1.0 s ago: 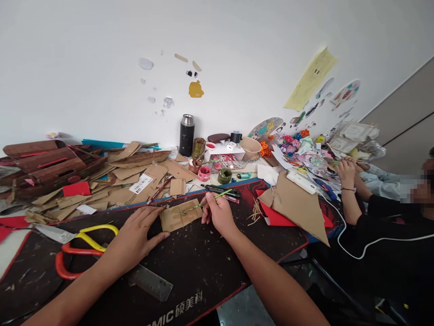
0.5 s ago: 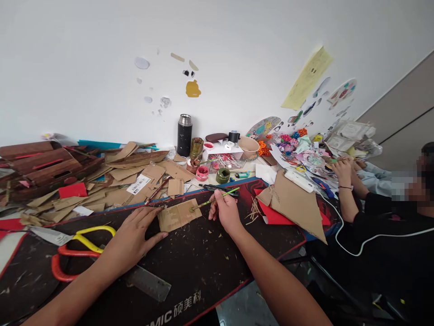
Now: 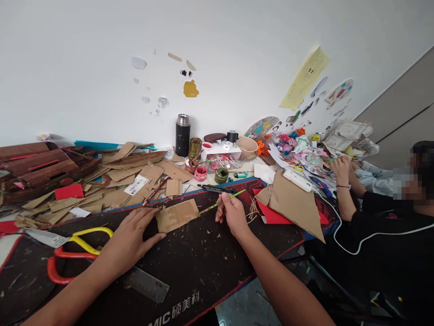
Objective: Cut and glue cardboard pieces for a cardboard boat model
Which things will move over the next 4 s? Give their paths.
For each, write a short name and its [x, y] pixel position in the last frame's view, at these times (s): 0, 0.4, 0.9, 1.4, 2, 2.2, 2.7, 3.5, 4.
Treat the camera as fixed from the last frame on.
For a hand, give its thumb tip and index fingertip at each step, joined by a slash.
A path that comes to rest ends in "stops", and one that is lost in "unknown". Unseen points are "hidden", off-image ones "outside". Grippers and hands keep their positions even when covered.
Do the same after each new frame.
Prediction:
thin green paintbrush: [221, 203] [215, 192] [219, 199] [218, 197] [220, 199] [218, 197] [218, 197] [220, 198] [221, 201]
right hand: [222, 191]/[219, 203] [213, 182]/[209, 193] [219, 189]/[214, 200] [216, 186]/[212, 198] [219, 186]/[215, 199] [217, 185]/[213, 198] [217, 184]/[214, 197] [220, 186]/[217, 199] [222, 189]/[218, 202]

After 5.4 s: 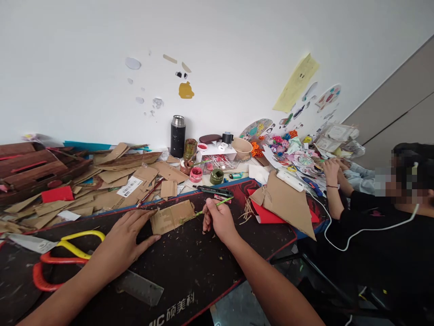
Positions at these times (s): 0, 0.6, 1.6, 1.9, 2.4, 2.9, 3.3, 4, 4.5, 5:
thin green paintbrush: [207, 210] [217, 207] [207, 207] [217, 205] [219, 206] [211, 201] [206, 196] [210, 193] [195, 196] [203, 196]
right hand: [206, 197]/[204, 212] [218, 194]/[215, 208] [208, 194]/[204, 209] [217, 193]/[213, 207] [219, 194]/[217, 208] [211, 188]/[208, 202] [205, 183]/[203, 196] [209, 182]/[206, 195] [190, 186]/[189, 200] [201, 184]/[200, 197]

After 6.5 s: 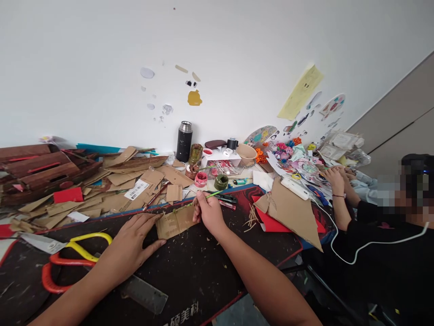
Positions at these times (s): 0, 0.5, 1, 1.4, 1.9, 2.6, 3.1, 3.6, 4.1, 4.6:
thin green paintbrush: [199, 200] [215, 199] [209, 198] [204, 198] [205, 199] [199, 201] [215, 198] [200, 202] [204, 212] [208, 212]
right hand: [196, 189]/[193, 203] [213, 188]/[211, 202] [209, 186]/[207, 198] [200, 188]/[198, 201] [202, 188]/[201, 201] [196, 189]/[194, 202] [215, 187]/[211, 199] [197, 192]/[195, 205] [203, 198]/[201, 214] [207, 199]/[205, 214]

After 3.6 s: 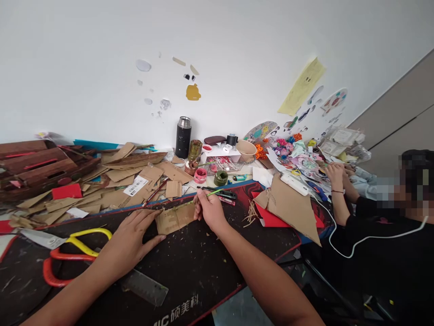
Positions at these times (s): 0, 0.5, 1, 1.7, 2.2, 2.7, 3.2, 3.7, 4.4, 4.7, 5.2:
thin green paintbrush: [199, 198] [203, 208] [207, 208] [214, 208] [212, 207] [209, 192] [217, 187] [218, 190] stops
small printed cardboard rectangle: [177, 217] [177, 218] [177, 218] [177, 218] [168, 218] [173, 213] [173, 213] [173, 213] [173, 213] [173, 213] [176, 205]
long irregular cardboard scrap: [174, 172] [174, 172] [174, 172] [174, 172] [174, 172] [174, 172] [174, 174] [171, 164] [171, 233] [187, 265] [181, 241]
left hand: [164, 235]/[162, 212] [164, 234]/[162, 211] [165, 234]/[161, 211] [163, 235]/[160, 212] [154, 235]/[152, 212] [154, 189]/[153, 183] [165, 178]/[180, 170] [167, 170]/[176, 156] [149, 257]/[173, 209] [179, 292]/[191, 250] [173, 233]/[177, 214]
right hand: [196, 188]/[195, 202] [202, 194]/[200, 210] [206, 195]/[204, 210] [216, 194]/[212, 208] [212, 193]/[210, 208] [211, 178]/[206, 193] [218, 177]/[213, 191] [220, 178]/[213, 192] [222, 178]/[215, 192] [220, 179]/[213, 193] [219, 180]/[212, 194]

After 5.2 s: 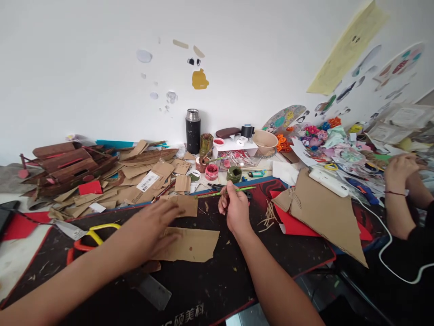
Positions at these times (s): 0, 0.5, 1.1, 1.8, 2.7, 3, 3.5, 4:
thin green paintbrush: [226, 193] [225, 195] [225, 193] [219, 196] [225, 206] [223, 210] [226, 207] [220, 203]
small printed cardboard rectangle: [179, 206] [179, 204] [181, 242] [174, 218] [172, 217] stops
long irregular cardboard scrap: [184, 244] [184, 244] [184, 244] [183, 221] stops
left hand: [179, 233]/[185, 213] [167, 215]/[172, 190] [166, 257]/[179, 221] [163, 235]/[164, 205] stops
right hand: [228, 180]/[222, 194] [226, 180]/[220, 195] [231, 178]/[225, 193] [222, 181]/[217, 197] [225, 192]/[223, 209] [222, 195]/[221, 211] [227, 192]/[225, 209] [219, 189]/[218, 206]

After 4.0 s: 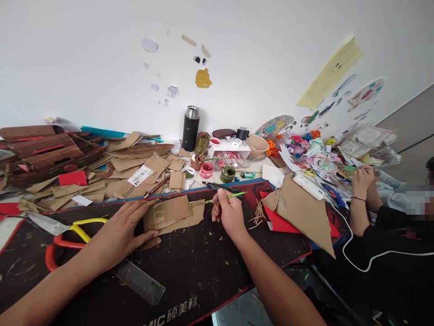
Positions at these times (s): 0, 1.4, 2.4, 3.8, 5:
thin green paintbrush: [217, 200] [214, 195] [216, 204] [198, 214] [207, 212]
right hand: [218, 186]/[214, 202] [214, 181]/[209, 196] [219, 191]/[214, 206] [200, 199]/[197, 216] [209, 198]/[206, 213]

